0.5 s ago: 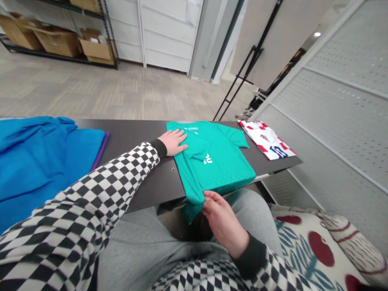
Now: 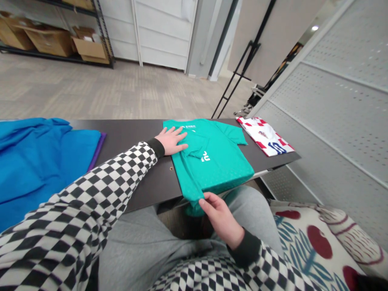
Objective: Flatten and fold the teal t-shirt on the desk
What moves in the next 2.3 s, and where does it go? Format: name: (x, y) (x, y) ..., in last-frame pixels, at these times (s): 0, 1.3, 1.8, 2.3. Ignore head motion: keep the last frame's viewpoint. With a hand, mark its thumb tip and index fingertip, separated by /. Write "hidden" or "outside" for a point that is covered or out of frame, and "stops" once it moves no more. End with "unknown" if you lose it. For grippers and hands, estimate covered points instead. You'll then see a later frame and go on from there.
teal t-shirt: (207, 158) (206, 158) (199, 159) (198, 160)
left hand: (187, 146)/(187, 134) (189, 145)/(191, 138) (170, 135)/(168, 130) (169, 135)/(167, 130)
right hand: (198, 200)/(198, 202) (241, 198)/(234, 197) (248, 174)/(250, 168) unknown

